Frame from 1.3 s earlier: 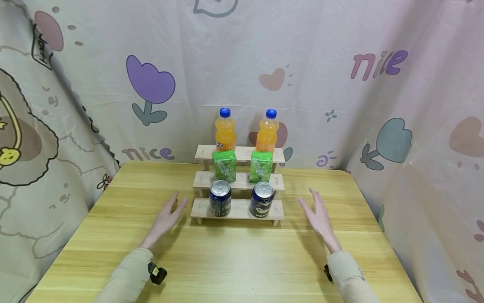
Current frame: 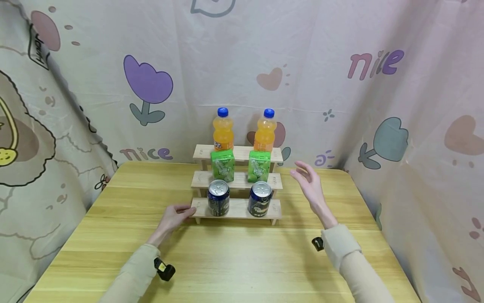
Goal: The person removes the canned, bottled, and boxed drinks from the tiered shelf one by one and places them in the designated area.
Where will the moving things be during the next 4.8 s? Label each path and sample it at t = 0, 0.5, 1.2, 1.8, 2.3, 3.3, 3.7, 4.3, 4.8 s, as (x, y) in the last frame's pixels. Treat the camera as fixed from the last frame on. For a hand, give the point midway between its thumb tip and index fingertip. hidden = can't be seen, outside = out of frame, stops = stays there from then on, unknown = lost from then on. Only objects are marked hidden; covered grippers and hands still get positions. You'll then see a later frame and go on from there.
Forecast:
orange soda bottle with blue cap: (265, 133) (265, 133) (265, 133) (265, 133) (264, 134) (265, 134) (271, 131) (305, 139) (324, 157)
right hand: (291, 167) (288, 141) (275, 116) (266, 111) (261, 112) (260, 113) (267, 109) (304, 118) (324, 139)

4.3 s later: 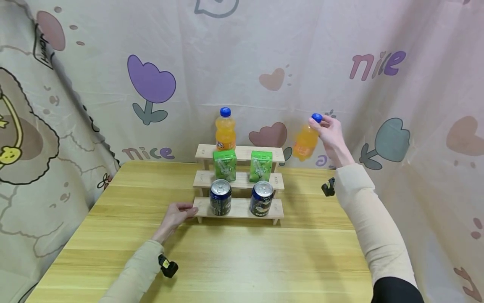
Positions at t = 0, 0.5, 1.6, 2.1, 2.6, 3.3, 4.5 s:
orange soda bottle with blue cap: (307, 139) (326, 157) (321, 179) stops
right hand: (306, 118) (326, 139) (323, 166) (322, 166) (324, 147) (288, 119) (231, 115)

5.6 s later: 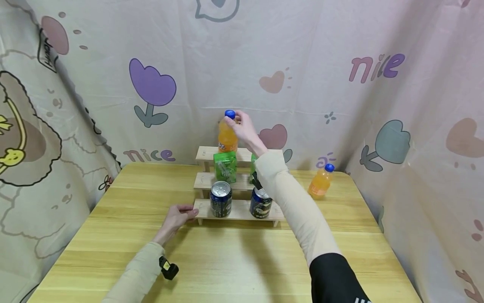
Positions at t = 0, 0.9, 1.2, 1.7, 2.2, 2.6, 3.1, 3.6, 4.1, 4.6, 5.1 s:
orange soda bottle with blue cap: (228, 135) (252, 125) (272, 126) (300, 144) (306, 163) (303, 175) (299, 183) stops
right hand: (220, 115) (250, 104) (271, 104) (302, 124) (307, 147) (304, 161) (301, 167) (302, 167) (300, 162) (280, 159) (264, 160)

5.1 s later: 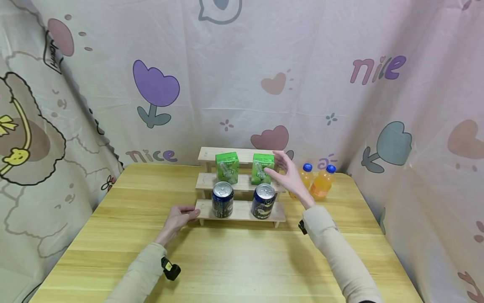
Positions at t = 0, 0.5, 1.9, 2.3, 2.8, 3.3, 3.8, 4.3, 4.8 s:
green drink carton: (262, 168) (262, 168) (280, 169) (294, 171) (313, 177) (330, 184) (331, 191) (330, 198) (329, 201)
right hand: (266, 160) (261, 160) (280, 161) (294, 165) (316, 171) (333, 177) (334, 186) (331, 191) (331, 194)

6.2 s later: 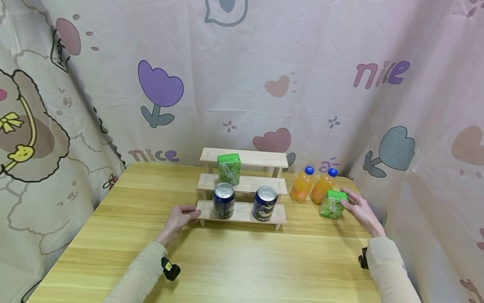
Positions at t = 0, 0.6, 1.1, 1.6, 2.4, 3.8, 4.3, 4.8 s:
right hand: (339, 195) (341, 177) (325, 168) (296, 165) (257, 160) (227, 157) stops

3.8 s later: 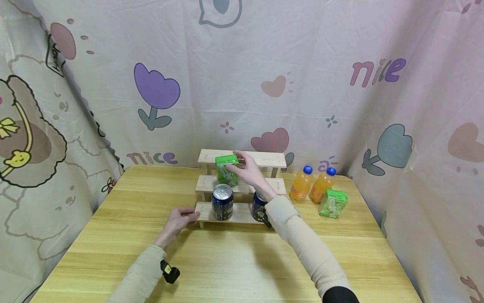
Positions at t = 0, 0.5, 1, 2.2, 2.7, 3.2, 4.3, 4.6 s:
green drink carton: (226, 170) (227, 171) (228, 170) (251, 170) (279, 169) (299, 177) (304, 197) (303, 201)
right hand: (224, 158) (224, 162) (225, 161) (253, 161) (283, 162) (304, 170) (307, 190) (304, 192)

